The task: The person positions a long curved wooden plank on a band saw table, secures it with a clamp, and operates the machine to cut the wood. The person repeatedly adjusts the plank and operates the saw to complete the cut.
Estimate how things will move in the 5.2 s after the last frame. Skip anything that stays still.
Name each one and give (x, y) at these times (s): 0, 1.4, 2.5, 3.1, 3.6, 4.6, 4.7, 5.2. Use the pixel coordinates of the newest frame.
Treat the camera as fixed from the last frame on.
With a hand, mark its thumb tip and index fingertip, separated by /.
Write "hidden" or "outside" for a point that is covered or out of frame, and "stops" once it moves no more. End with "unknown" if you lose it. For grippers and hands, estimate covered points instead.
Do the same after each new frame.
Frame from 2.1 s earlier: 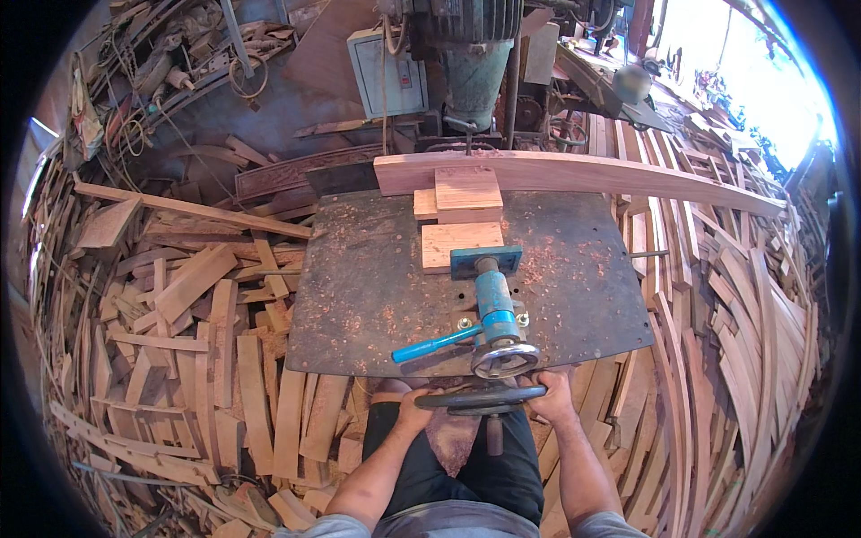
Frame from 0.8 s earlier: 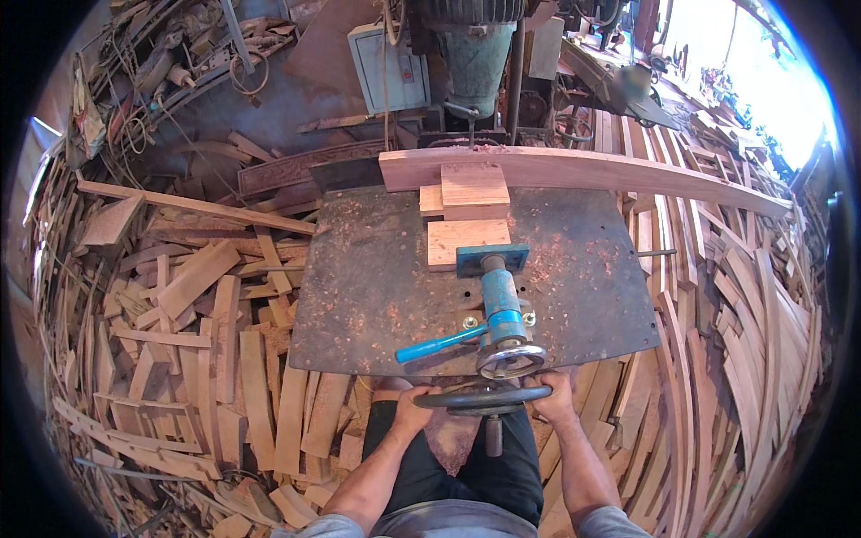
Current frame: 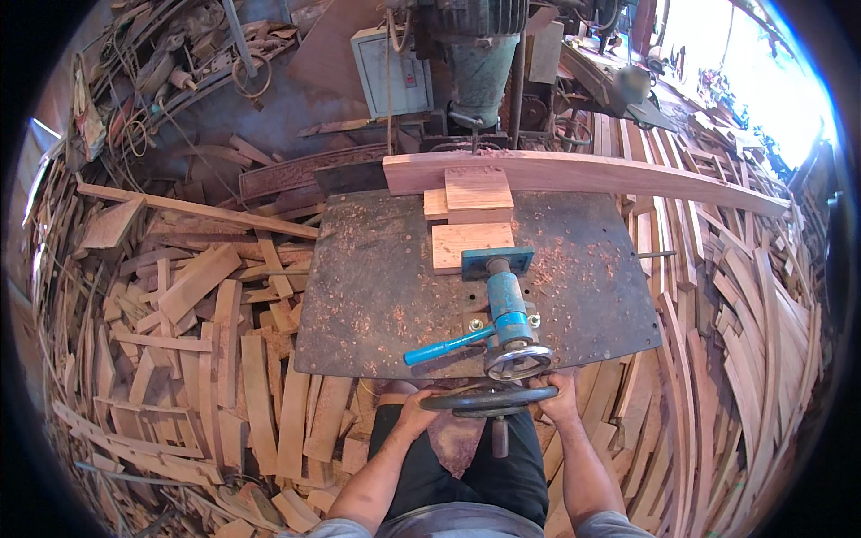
right hand: (533, 381)/(546, 396) (524, 401)/(541, 396) (528, 383)/(542, 395) stops

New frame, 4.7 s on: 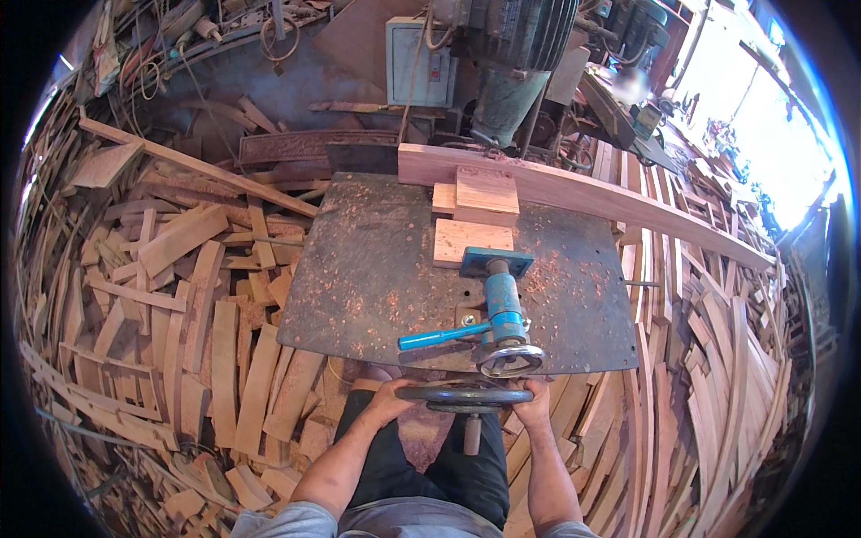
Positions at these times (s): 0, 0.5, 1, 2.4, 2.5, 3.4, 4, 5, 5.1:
left hand: (421, 400)/(422, 387) (419, 397)/(418, 385) (418, 397)/(418, 388) (413, 396)/(417, 391) (412, 396)/(417, 392) (414, 395)/(416, 389) (413, 395)/(417, 390) (316, 380)/(322, 375) (306, 354)/(316, 352)
right hand: (508, 384)/(519, 398) (505, 385)/(517, 400) (505, 385)/(516, 400) (507, 384)/(517, 403) (507, 383)/(517, 402) (506, 386)/(518, 401) (506, 386)/(518, 401) (501, 441)/(507, 437) (475, 455)/(485, 453)

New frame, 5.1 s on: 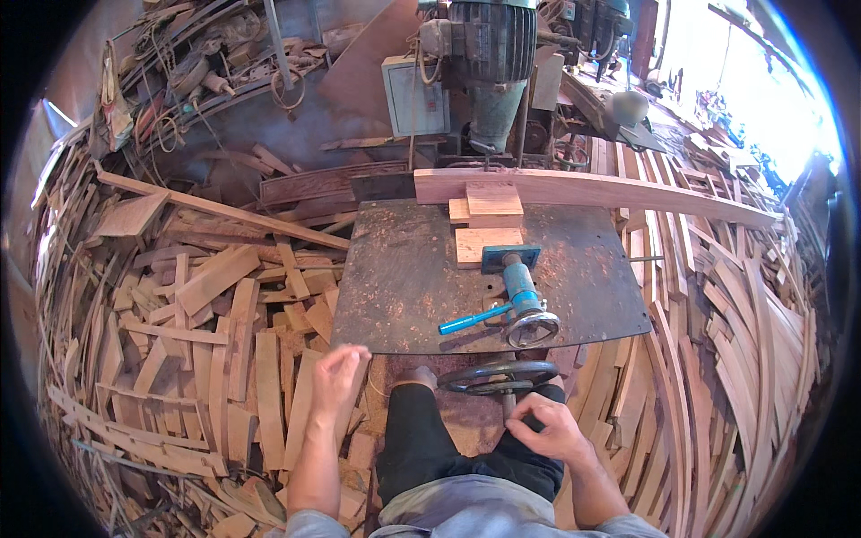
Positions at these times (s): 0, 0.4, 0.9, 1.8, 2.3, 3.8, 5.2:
long curved wooden plank: (604, 191) (604, 191) (600, 202) (595, 188) (643, 176) (392, 208) (343, 195)
blue clamp with lever: (521, 291) (521, 291) (497, 359) (525, 287) stops
left hand: (358, 354)/(366, 354) (393, 188)/(400, 192) (430, 196)/(417, 197) (438, 181)/(431, 178) (439, 188)/(432, 182) (295, 200)/(284, 208) (343, 209)/(336, 202)
right hand: (515, 423)/(524, 419) (450, 372)/(463, 354) (401, 389)/(401, 391) (460, 219)/(482, 221) (530, 193)/(534, 190) (318, 215)/(321, 214) (455, 227)/(467, 221)

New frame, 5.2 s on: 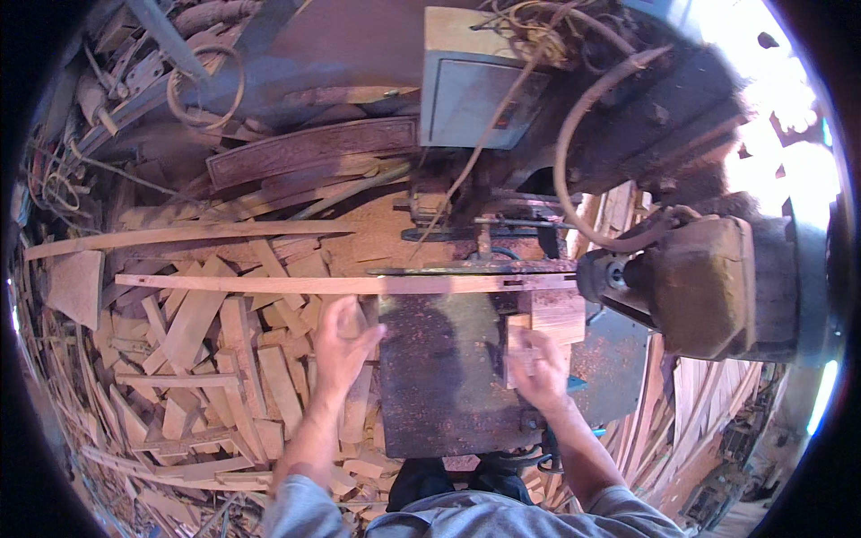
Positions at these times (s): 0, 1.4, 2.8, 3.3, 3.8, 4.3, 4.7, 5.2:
long curved wooden plank: (357, 285) (388, 284) (412, 295) (404, 283) (405, 285) (394, 282) (389, 280) (402, 280)
blue clamp with lever: (570, 387) (570, 387) (570, 387) (570, 387) (570, 387) (570, 387) (570, 387) (555, 423)
left hand: (368, 325)/(349, 295) (306, 274)/(337, 278) (195, 322)/(220, 292) (236, 286)/(278, 280) (250, 289)/(289, 279) (271, 290)/(305, 283) (593, 434)/(590, 408) (586, 482)/(574, 473)
right hand: (515, 358)/(531, 362) (633, 286)/(641, 288) (626, 260)/(634, 261) (614, 270)/(621, 270) (617, 272)/(623, 271) (619, 268)/(625, 266) (606, 257)/(610, 254) (592, 243)/(592, 255)

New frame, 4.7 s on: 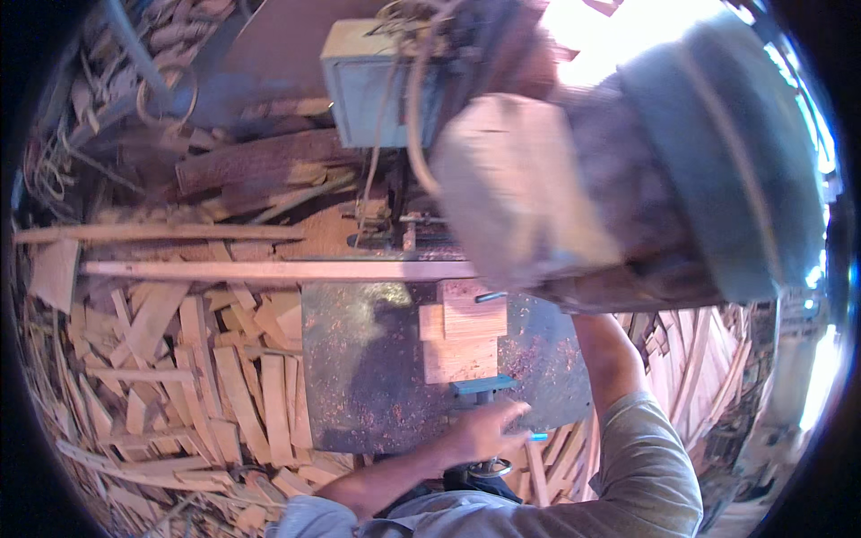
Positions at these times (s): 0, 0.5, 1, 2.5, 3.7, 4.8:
long curved wooden plank: (309, 270) (315, 269) (312, 268) (311, 244) stops
large black handwheel: (450, 462) (450, 462) (450, 462) (450, 462) (454, 436) (454, 436)
blue clamp with lever: (487, 403) (494, 423) (482, 423) (484, 411) stops
left hand: (525, 435)/(522, 408) (523, 489)/(510, 479) (470, 464)/(461, 452) (399, 458)/(386, 445) (416, 419)/(413, 414) (416, 418)/(412, 414)
right hand: (540, 253)/(546, 251) (522, 238)/(526, 252) (520, 236)/(524, 249) (522, 436)/(525, 430) (484, 416)/(494, 423) (484, 415)/(496, 424)

